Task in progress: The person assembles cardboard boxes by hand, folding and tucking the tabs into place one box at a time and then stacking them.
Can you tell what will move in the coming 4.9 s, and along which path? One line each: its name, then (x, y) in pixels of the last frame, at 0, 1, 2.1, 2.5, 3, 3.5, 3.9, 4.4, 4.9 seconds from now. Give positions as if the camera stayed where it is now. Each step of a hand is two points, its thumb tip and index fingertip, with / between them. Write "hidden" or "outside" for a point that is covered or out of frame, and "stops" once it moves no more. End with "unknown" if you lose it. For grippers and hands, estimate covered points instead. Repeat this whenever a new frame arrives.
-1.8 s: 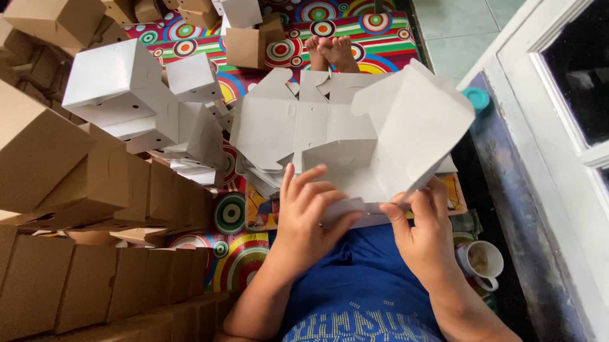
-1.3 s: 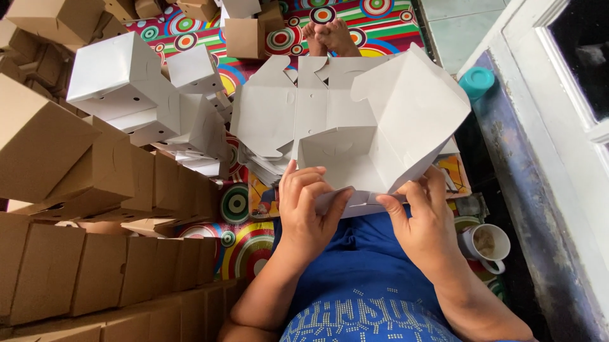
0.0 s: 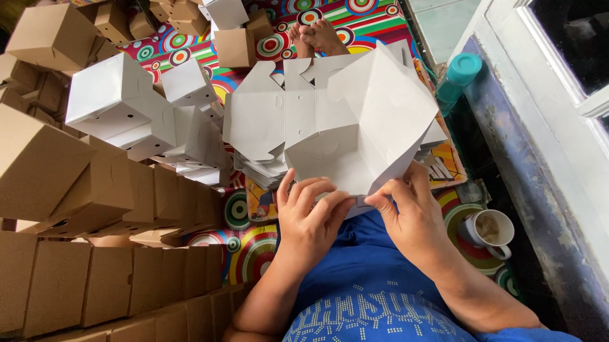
white cardboard box: (357, 143) (332, 168) (336, 175) (325, 189) (338, 197) (341, 205) (347, 207) (346, 211) (350, 211)
left hand: (352, 199)/(347, 195) (270, 208)/(326, 183) (297, 202)/(333, 179) (295, 204)/(338, 182) (345, 240)/(291, 194) (352, 241)/(317, 201) (354, 246)/(317, 202) (356, 247)/(321, 205) (359, 248)/(324, 211)
right hand: (366, 198)/(384, 199) (348, 229)/(357, 187) (367, 199)/(394, 167) (357, 219)/(372, 183) (395, 229)/(390, 176) (365, 201)/(350, 185) (384, 195)/(351, 192) (366, 216)/(342, 213) (364, 215)/(362, 184)

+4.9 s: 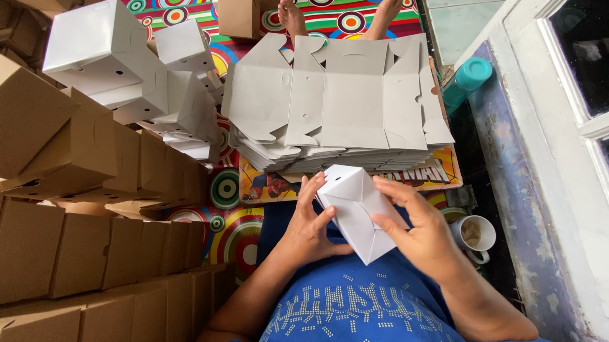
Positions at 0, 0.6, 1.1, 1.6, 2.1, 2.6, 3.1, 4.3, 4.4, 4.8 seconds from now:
white cardboard box: (360, 211) (342, 207) (340, 187) (339, 187) (354, 195) (351, 200) (346, 202) (341, 197) (353, 204) (370, 197)
left hand: (360, 247)/(336, 209) (341, 260)/(300, 171) (340, 224)/(294, 173) (324, 215)/(297, 172) (337, 223)/(304, 173) (353, 242)/(298, 171) (348, 230)/(294, 172) (329, 227)/(275, 170) (333, 231)/(291, 174) (354, 254)/(356, 196)
right hand: (374, 216)/(377, 184) (368, 256)/(368, 189) (346, 241)/(360, 194) (342, 238)/(353, 195) (338, 230)/(376, 178) (344, 225)/(376, 175) (340, 226)/(372, 176) (370, 210)/(398, 157) (389, 210)/(392, 169) (400, 204)/(403, 167)

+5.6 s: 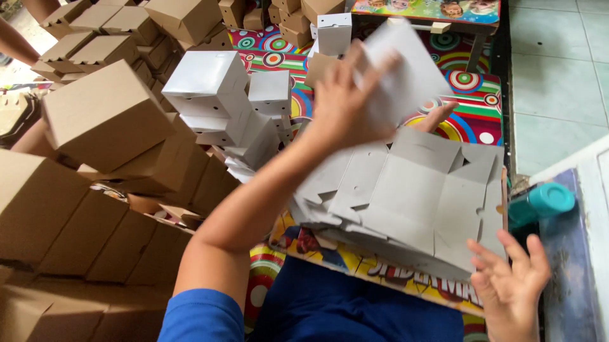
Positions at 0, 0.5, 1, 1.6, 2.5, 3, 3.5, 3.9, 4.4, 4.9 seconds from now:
white cardboard box: (395, 76) (284, 57) (268, 84) (276, 95) stops
white cardboard box folded from a flat blank: (395, 190) (395, 190) (395, 190) (395, 190) (406, 187) (397, 176) (397, 181) (397, 184) (414, 195) (444, 195)
left hand: (387, 125)/(390, 57) (308, 72)/(267, 42) (285, 107)/(258, 75) (374, 243)/(395, 199) (397, 231)/(394, 231) (413, 224)/(406, 224) (434, 245)/(418, 245) (424, 254)/(422, 254) (388, 272)/(400, 264) (419, 235)/(402, 202)
right hand: (480, 277)/(532, 241) (532, 288)/(501, 274) unknown

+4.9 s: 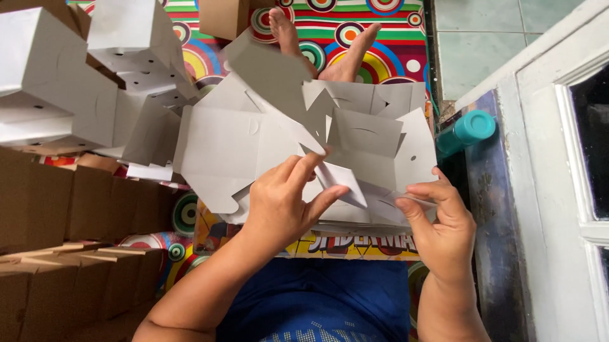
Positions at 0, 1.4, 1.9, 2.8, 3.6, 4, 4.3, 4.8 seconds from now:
white cardboard box folded from a flat blank: (347, 152) (384, 150) (335, 175) (324, 174) (298, 169) (308, 168) stops
left hand: (345, 188)/(322, 155) (367, 209)/(350, 188) (278, 166)/(285, 167) (335, 262)/(341, 243) (265, 225)/(260, 147) (265, 236)/(286, 170) (273, 234)/(295, 172) (307, 241)/(303, 180)
right hand: (400, 201)/(413, 192) (387, 201)/(399, 194) (463, 198)/(461, 166) (392, 225)/(408, 191) (321, 223)/(333, 185) (337, 194)/(359, 178) (330, 208)/(338, 186) (317, 224)/(331, 178)

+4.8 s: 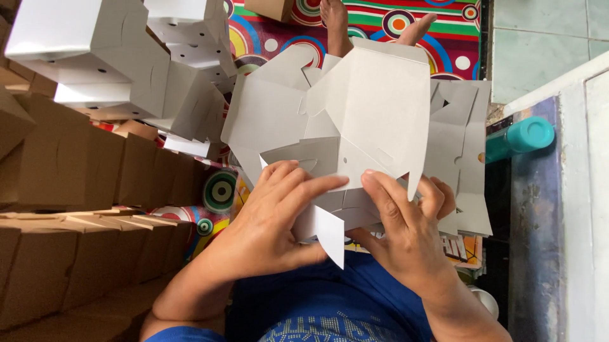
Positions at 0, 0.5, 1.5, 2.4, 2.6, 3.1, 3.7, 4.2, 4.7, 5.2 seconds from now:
white cardboard box folded from a flat blank: (344, 166) (349, 163) (385, 153) (370, 145) (372, 147) (355, 154) (386, 188) (390, 196) (389, 204) (388, 201)
left hand: (339, 245)/(342, 180) (322, 196)/(303, 186) (312, 211)/(297, 164) (322, 176)/(359, 153) (330, 183)/(359, 156) (335, 189)/(356, 155) (370, 247)/(343, 179) (382, 261)/(359, 186) (377, 261)/(367, 193) (379, 258)/(372, 192)
right hand: (345, 225)/(367, 179) (339, 222)/(369, 186) (362, 218)/(438, 198) (417, 196)/(450, 170) (406, 189)/(439, 174) (397, 201)/(434, 180) (450, 249)/(442, 183) (441, 207)/(455, 184) (479, 192)/(431, 193) (448, 218)/(426, 211)

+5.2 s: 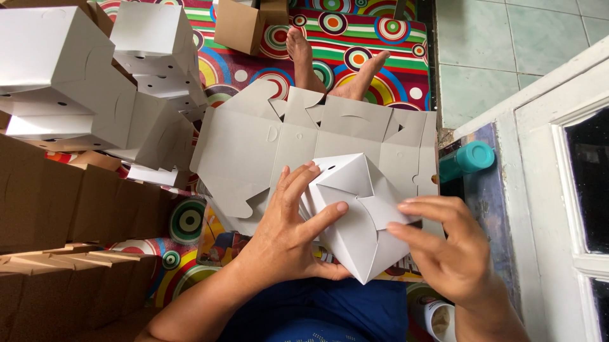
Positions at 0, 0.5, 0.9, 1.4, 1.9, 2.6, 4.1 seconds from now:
white cardboard box folded from a flat blank: (360, 215) (362, 226) (353, 212) (353, 194) (350, 187) (355, 176) (136, 6)
left hand: (355, 270)/(344, 206) (349, 287)/(340, 206) (332, 240)/(320, 154) (359, 246)/(306, 161) (345, 231)/(309, 158) (352, 230)/(301, 155) (127, 9)/(153, 50)
right hand: (413, 227)/(394, 222) (405, 247)/(416, 208) (378, 269)/(390, 182) (368, 235)/(398, 175) (360, 235)/(396, 177) (353, 228)/(378, 186) (384, 235)/(385, 205)

